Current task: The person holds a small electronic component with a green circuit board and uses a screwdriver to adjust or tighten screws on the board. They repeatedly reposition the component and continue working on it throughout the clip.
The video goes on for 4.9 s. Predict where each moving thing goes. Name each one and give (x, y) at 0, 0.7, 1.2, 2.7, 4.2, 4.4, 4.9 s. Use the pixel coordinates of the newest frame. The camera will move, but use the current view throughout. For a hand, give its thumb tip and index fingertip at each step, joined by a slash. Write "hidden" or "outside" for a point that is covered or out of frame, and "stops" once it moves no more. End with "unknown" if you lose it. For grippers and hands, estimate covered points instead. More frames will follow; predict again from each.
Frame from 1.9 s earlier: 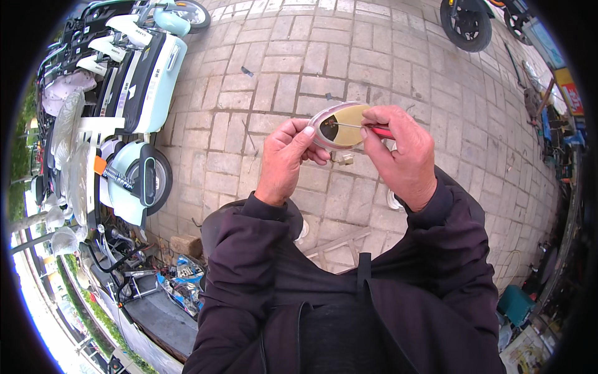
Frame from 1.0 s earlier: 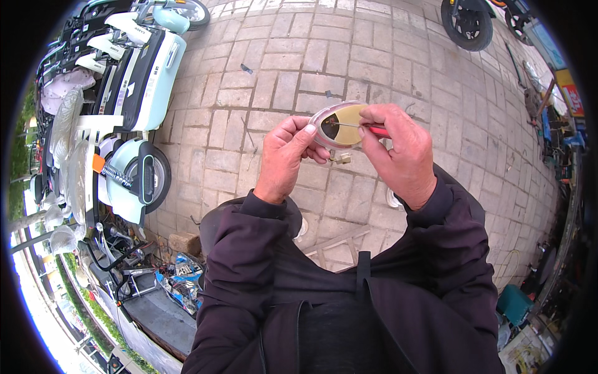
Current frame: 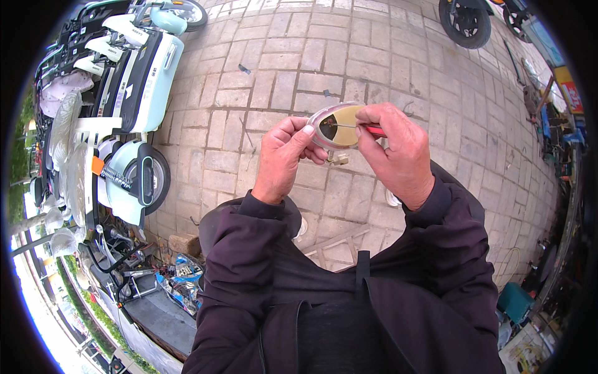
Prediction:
oval display unit with green circuit board: hidden (337, 121) (323, 107) (333, 106) (325, 120) (323, 122) (320, 124)
red-handled screwdriver: (364, 127) (383, 112) (391, 123) (378, 127) (373, 142) stops
right hand: (364, 127)/(364, 116) (387, 109)/(392, 96) (395, 95)/(396, 104) (384, 98)/(381, 111) (374, 99)/(375, 123) (372, 100)/(372, 125) (369, 101)/(372, 128)

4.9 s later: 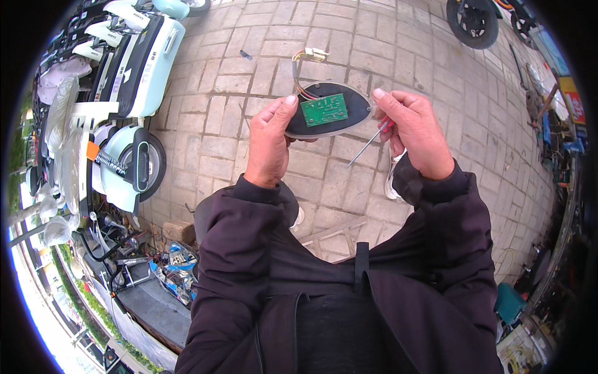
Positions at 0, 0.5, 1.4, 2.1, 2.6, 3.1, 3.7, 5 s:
oval display unit with green circuit board: (326, 109) (325, 109) (321, 101) (291, 108) (281, 121) (291, 120) (292, 125) (307, 126)
red-handled screwdriver: (377, 134) (377, 135) (377, 136) (345, 166) (344, 159) (347, 133) (339, 149) (349, 148)
left hand: (291, 96)/(308, 98) (269, 92)/(308, 101) (240, 99)/(297, 84) (225, 110)/(303, 75) (218, 103)/(300, 87) (241, 97)/(307, 94) (250, 99)/(309, 101) (273, 96)/(321, 106)
right hand: (378, 90)/(379, 117) (379, 90)/(380, 118) (382, 87)/(381, 117) (353, 118)/(347, 153) (353, 129)/(348, 144) (344, 136)/(345, 132) (340, 146)/(348, 138) (350, 147)/(359, 141)

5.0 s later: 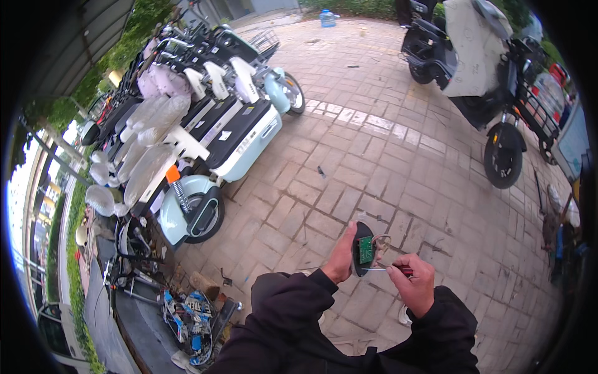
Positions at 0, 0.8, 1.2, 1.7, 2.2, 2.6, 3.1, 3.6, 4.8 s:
oval display unit with green circuit board: (363, 249) (364, 247) (365, 245) (354, 248) (348, 251) (352, 245) (356, 244) stops
red-handled screwdriver: (389, 270) (404, 253) (403, 247) (396, 235) (397, 239) (400, 236) (400, 240) (404, 241) (408, 238)
left hand: (349, 222)/(376, 237) (352, 218)/(374, 235) (353, 216)/(377, 233) (345, 222)/(369, 238) (339, 225)/(362, 242) (342, 217)/(364, 236) stops
right hand: (389, 270)/(396, 267) (410, 247)/(411, 250) (410, 244)/(408, 245) (406, 234)/(403, 234) (405, 238)/(403, 237) (408, 236)/(405, 236) (409, 237)/(404, 242) (410, 241)/(408, 245) (414, 237)/(411, 240)

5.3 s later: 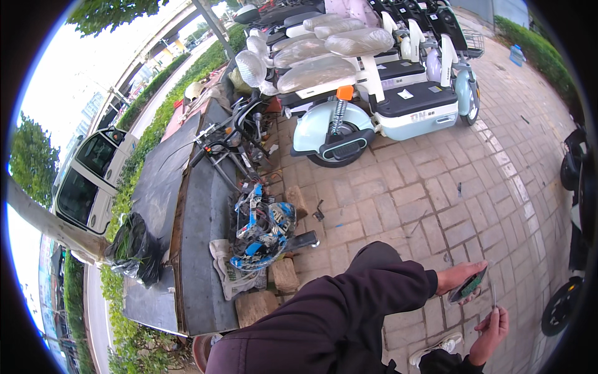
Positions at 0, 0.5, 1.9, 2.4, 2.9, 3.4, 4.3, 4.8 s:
oval display unit with green circuit board: (468, 285) (468, 286) (468, 287) (465, 286) (453, 279) (441, 279) (436, 281) (441, 287)
red-handled screwdriver: (494, 306) (493, 305) (495, 305) (496, 299) (497, 293) (490, 301) (482, 306) (468, 308)
left hand: (485, 259)/(479, 279) (486, 259)/(481, 280) (486, 261)/(479, 281) (482, 262)/(480, 278) (468, 257)/(467, 279) (455, 257)/(454, 275) (449, 258)/(449, 276) (455, 266)/(456, 284)
right hand: (498, 310)/(494, 308) (496, 310)/(492, 310) (498, 310)/(494, 308) (503, 307)/(497, 307) (501, 298)/(495, 299) (493, 304)/(488, 308) (478, 308)/(474, 309) (469, 314)/(467, 309)

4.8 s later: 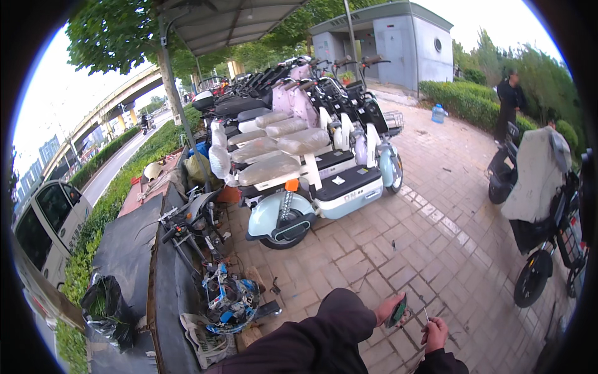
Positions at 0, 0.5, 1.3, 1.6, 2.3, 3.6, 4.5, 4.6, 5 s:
oval display unit with green circuit board: (397, 311) (400, 317) (382, 314) (380, 312) (376, 308) (376, 309) (376, 310) (376, 311) (391, 304)
red-handled screwdriver: (428, 319) (428, 314) (412, 316) (412, 314) (409, 312) hidden hidden hidden (424, 313)
left hand: (403, 291)/(409, 305) (406, 298)/(411, 312) (387, 293)/(392, 313) (385, 291)/(390, 312) (382, 287)/(387, 307) (383, 288)/(386, 309) (383, 289)/(386, 309) (384, 290)/(386, 309) (394, 284)/(403, 303)
right hand: (430, 323)/(428, 320) (431, 320)/(428, 318) (413, 320)/(412, 318) (413, 319)/(411, 316) (408, 317)/(407, 314) (406, 318)/(406, 316) (408, 318)/(406, 315) (408, 318)/(406, 315) (424, 318)/(424, 315)

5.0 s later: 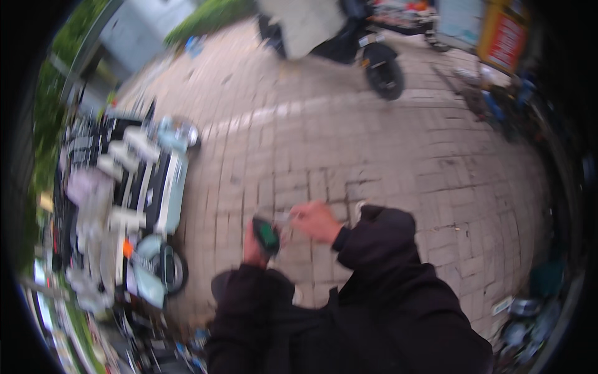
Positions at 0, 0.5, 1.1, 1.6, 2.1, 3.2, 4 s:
oval display unit with green circuit board: (265, 237) (263, 216) (268, 220) (272, 223) (272, 226) (279, 228) (280, 223)
red-handled screwdriver: (292, 216) (280, 202) (280, 200) (281, 201) (286, 200) (294, 202) (294, 203)
left hand: (247, 222)/(273, 224) (237, 202)/(272, 197) (243, 204)/(277, 201) (252, 205)/(280, 205) (259, 205)/(282, 209) (276, 205)/(286, 210) (277, 205)/(287, 212)
right hand: (296, 221)/(295, 216) (291, 202)/(283, 200) (289, 202)/(283, 199) (290, 201)/(285, 199) (290, 199)/(287, 196) (300, 204)/(303, 210) (299, 202)/(302, 207)

